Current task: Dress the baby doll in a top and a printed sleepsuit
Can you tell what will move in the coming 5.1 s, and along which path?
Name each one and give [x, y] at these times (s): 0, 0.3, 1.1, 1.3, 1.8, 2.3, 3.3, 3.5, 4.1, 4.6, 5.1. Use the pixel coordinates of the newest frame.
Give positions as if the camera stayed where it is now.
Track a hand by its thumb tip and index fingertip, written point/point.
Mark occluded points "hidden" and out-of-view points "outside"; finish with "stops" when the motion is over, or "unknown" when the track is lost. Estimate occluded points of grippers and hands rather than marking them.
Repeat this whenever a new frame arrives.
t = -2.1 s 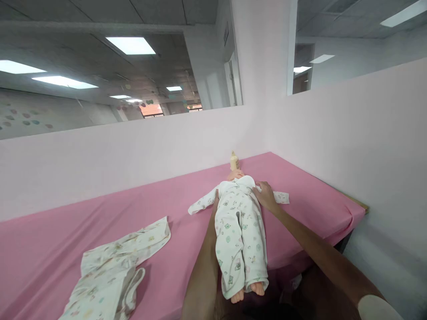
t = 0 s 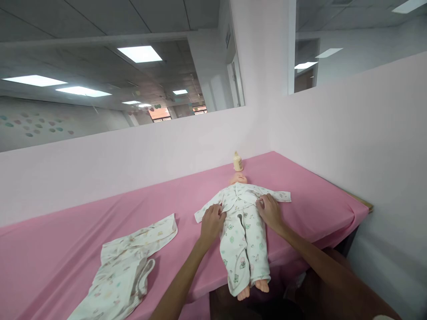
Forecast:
printed long-sleeved baby top: [240, 196] [240, 196] [241, 196] [240, 197] [241, 196] [240, 198] [241, 199] [239, 199] [239, 199] [240, 205] [239, 207]
left hand: [222, 213]/[220, 217] [219, 216]/[221, 214] [223, 225]/[219, 225] [224, 217]/[224, 219] [230, 212]/[231, 217] [221, 220]/[222, 215] [223, 222]/[224, 224] [226, 218]/[228, 215] [240, 223]/[242, 226] [227, 191]/[232, 190] [232, 194]/[235, 191]
right hand: [258, 201]/[258, 203] [262, 209]/[262, 211] [270, 212]/[269, 216] [263, 215]/[263, 222] [248, 206]/[251, 212] [258, 216]/[255, 217] [263, 218]/[261, 221] [255, 216]/[252, 215] [246, 218]/[246, 224] [234, 186]/[233, 185] [240, 185]/[238, 185]

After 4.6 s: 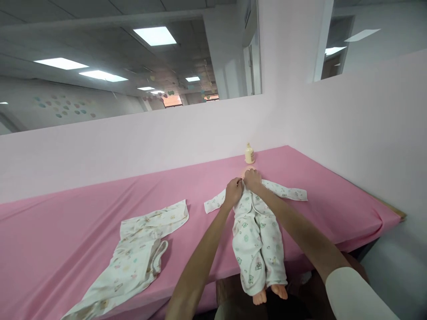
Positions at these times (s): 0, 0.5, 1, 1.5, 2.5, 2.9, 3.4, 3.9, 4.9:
left hand: [239, 182]/[243, 182] [244, 185]/[246, 183] [250, 180]/[252, 180] [246, 180]/[246, 184] [249, 185]/[251, 187] [248, 183]/[250, 184] [244, 184]/[246, 186] [244, 185]/[244, 188] [244, 186]/[243, 190]
right hand: [245, 178]/[244, 177] [252, 177]/[250, 177] [254, 177]/[252, 180] [258, 175]/[257, 176] [254, 182]/[253, 185] [253, 181]/[252, 184] [249, 189]/[252, 187] [256, 194]/[255, 197] [254, 191]/[254, 196]

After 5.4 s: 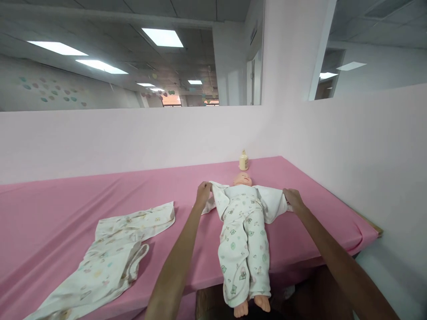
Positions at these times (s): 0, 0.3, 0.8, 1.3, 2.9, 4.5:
printed long-sleeved baby top: [264, 199] [264, 202] [256, 199] [226, 211] [224, 214] [277, 209]
left hand: [211, 185]/[212, 188] [205, 190]/[205, 196] [216, 194]/[215, 199] [198, 211]/[198, 216] [195, 205]/[196, 208] [274, 200]/[275, 199]
right hand: [284, 192]/[288, 195] [286, 192]/[284, 191] [225, 203]/[223, 195] [232, 197]/[227, 186] [229, 193]/[226, 190] [280, 196]/[281, 198]

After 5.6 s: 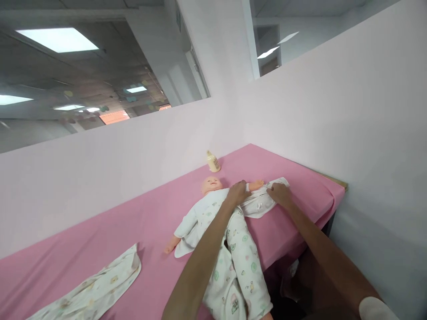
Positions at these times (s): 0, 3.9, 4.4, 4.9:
baby doll: [221, 227] hidden hidden [209, 234]
printed long-sleeved baby top: [260, 202] [276, 190] stops
printed baby trousers: [232, 264] [217, 273] [220, 270] [216, 276]
right hand: [272, 189]/[272, 193] [228, 228]/[227, 232] [237, 233]/[241, 236] [187, 240]/[189, 236]

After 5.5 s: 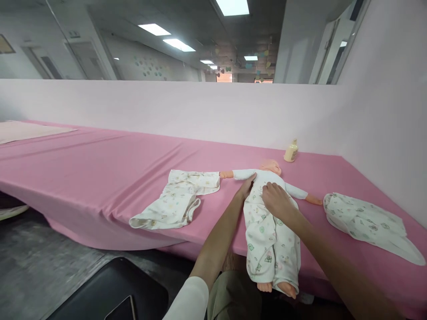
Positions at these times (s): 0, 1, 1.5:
printed baby trousers: [271, 235] [269, 239] [267, 243]
right hand: [269, 195]/[264, 195] [292, 217]/[288, 221] [302, 269]/[304, 279]

